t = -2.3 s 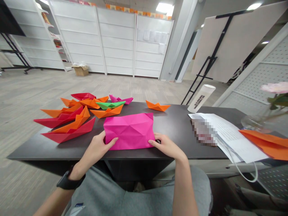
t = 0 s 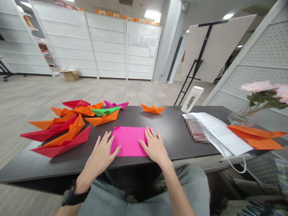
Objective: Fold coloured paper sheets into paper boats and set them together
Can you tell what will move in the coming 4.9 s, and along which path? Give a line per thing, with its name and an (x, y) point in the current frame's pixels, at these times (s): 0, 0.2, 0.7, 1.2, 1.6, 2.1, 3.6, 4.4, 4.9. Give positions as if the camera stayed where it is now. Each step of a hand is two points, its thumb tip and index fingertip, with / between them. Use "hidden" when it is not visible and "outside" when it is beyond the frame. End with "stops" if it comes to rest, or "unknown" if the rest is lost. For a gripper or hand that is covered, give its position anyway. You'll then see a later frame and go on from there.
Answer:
pink paper sheet: (130, 141) (131, 142) (132, 142) (137, 147) (139, 145) (138, 131) (137, 140) stops
left hand: (119, 147)/(117, 138) (120, 150)/(124, 139) (121, 150)/(121, 138) (129, 139)/(135, 136) (124, 156)/(134, 140) unknown
right hand: (140, 140)/(144, 130) (141, 142)/(144, 130) (139, 155)/(136, 143) (142, 148)/(138, 143) (153, 177)/(144, 148) (147, 127)/(147, 126) (147, 135)/(147, 126) (150, 137)/(146, 129) (150, 133)/(147, 133)

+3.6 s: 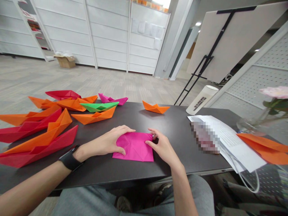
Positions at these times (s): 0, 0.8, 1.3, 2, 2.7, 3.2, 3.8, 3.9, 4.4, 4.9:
pink paper sheet: (135, 147) (134, 149) (134, 148) (131, 155) (136, 145) (139, 145) (140, 146) (140, 146) (137, 142) (139, 143)
left hand: (127, 153)/(136, 132) (126, 155)/(135, 132) (126, 155)/(135, 133) (123, 147)/(133, 132) (129, 136)/(129, 132) (129, 130)/(128, 133) (129, 131)/(128, 133) (128, 132)/(127, 133) (123, 132)/(123, 133) (125, 146)/(132, 135)
right hand: (147, 141)/(147, 129) (151, 143)/(147, 133) (152, 138)/(148, 138) (145, 147)/(146, 142) (151, 135)/(150, 133) (156, 130)/(156, 127) (155, 130)/(157, 129) (154, 131)/(155, 129) (116, 170)/(118, 144) (124, 173)/(120, 150)

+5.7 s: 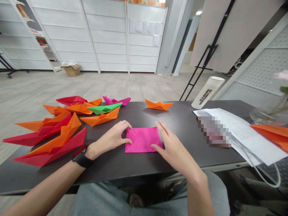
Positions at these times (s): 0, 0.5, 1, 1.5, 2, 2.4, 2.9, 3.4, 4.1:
pink paper sheet: (143, 140) (142, 135) (147, 134) (148, 138) (142, 132) (139, 132) (143, 139) (142, 141) (142, 142)
left hand: (133, 142)/(132, 131) (129, 132)/(131, 127) (135, 150)/(141, 145) (137, 156)/(142, 148) (135, 143)/(139, 138) (137, 155)/(145, 145) (122, 153)/(137, 146) (137, 142)/(140, 135) (137, 150)/(142, 145)
right hand: (155, 143)/(155, 123) (155, 138)/(155, 117) (163, 143)/(152, 144) (170, 148)/(157, 142) (154, 144)/(154, 147) (152, 141)/(147, 136) (150, 148)/(146, 144) (146, 152)/(142, 149) (150, 136)/(147, 126)

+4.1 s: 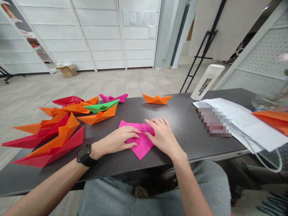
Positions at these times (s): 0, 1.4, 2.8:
pink paper sheet: (141, 137) (142, 137) (140, 129)
left hand: (136, 145)/(141, 140) (136, 144)/(137, 137) (128, 123)/(126, 120)
right hand: (149, 131)/(145, 121) (155, 144)/(149, 142) (157, 126)/(155, 119)

